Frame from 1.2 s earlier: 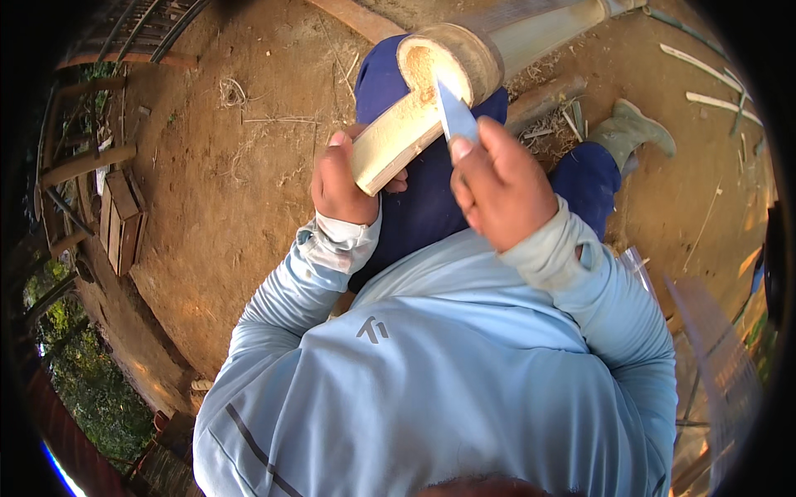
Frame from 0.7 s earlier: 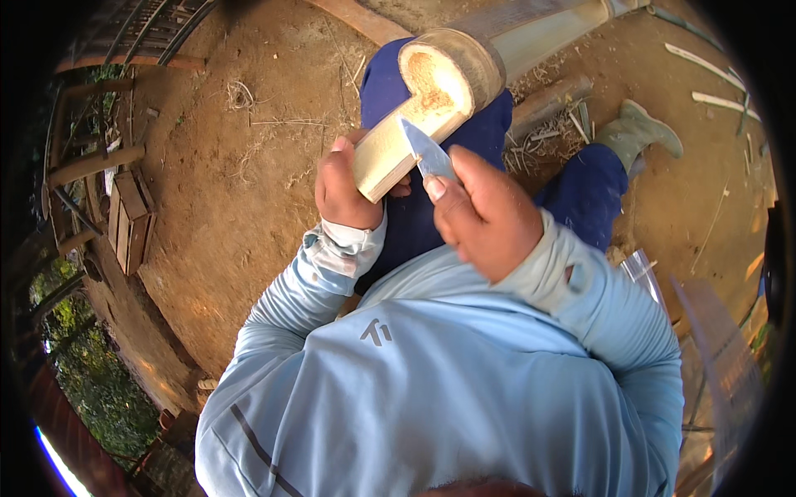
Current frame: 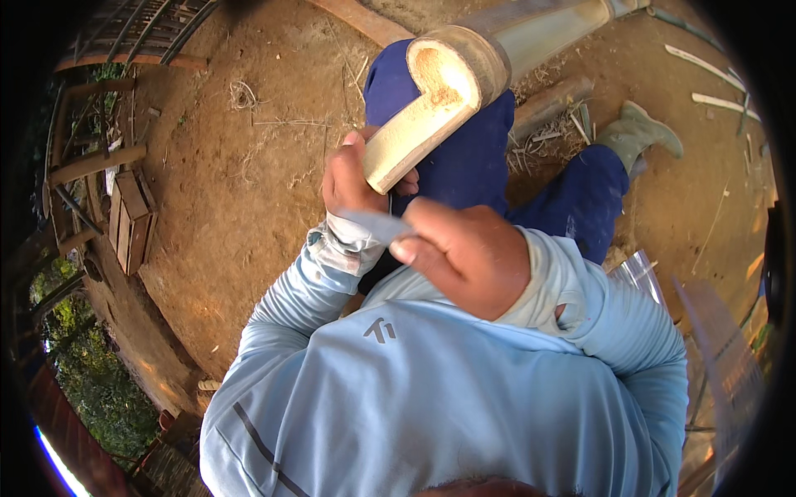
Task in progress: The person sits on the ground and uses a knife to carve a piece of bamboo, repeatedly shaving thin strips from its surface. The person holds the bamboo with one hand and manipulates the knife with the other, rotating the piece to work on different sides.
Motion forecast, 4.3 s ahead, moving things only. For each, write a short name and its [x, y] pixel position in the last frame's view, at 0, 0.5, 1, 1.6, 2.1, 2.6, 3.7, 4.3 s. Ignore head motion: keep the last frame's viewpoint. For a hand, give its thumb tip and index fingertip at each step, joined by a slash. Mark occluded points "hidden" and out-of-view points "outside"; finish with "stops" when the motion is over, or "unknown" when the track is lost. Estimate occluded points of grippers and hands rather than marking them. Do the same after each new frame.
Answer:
knife with black handle: [393, 231] [487, 125] [483, 130] [449, 148] [458, 135] [473, 127] [494, 137] [486, 128]
right hand: [410, 240]/[431, 237] [481, 133]/[492, 158] [472, 144]/[494, 161] [451, 155]/[471, 175] [452, 153]/[468, 169] [454, 155]/[470, 173] [492, 143]/[493, 173] [481, 136]/[490, 157]

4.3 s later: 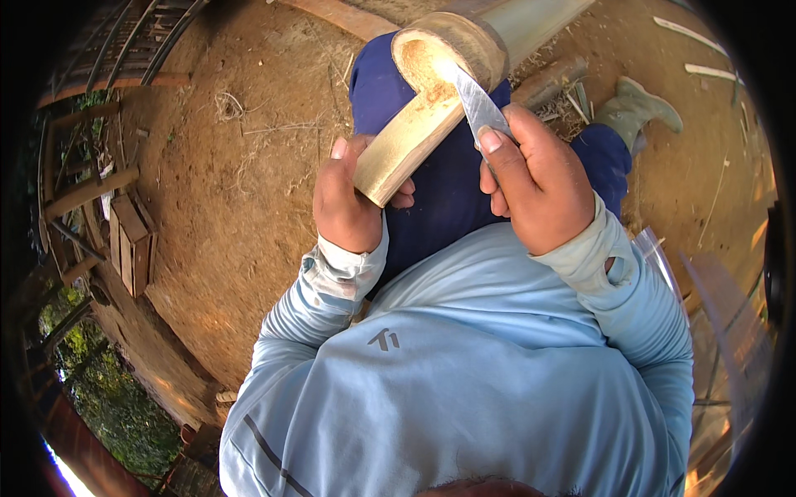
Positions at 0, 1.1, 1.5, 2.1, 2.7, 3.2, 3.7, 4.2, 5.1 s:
knife with black handle: [489, 125] [485, 133] [447, 145] [430, 149] [387, 206] [567, 114] [555, 121] [512, 105] [541, 77]
left hand: [342, 144]/[396, 147] [355, 154]/[384, 151] [370, 156]/[373, 151] [361, 148]/[387, 148] [383, 162]/[370, 147] [345, 144]/[367, 121] [424, 193]/[433, 154] [406, 197]/[411, 174] [386, 145]/[416, 161]
right hand: [484, 135]/[495, 155] [478, 143]/[495, 171] [445, 166]/[465, 188] [442, 156]/[458, 175] [398, 225]/[422, 223] [541, 102]/[541, 121] [527, 118]/[525, 131] [446, 137]/[492, 102] [515, 59]/[513, 69]

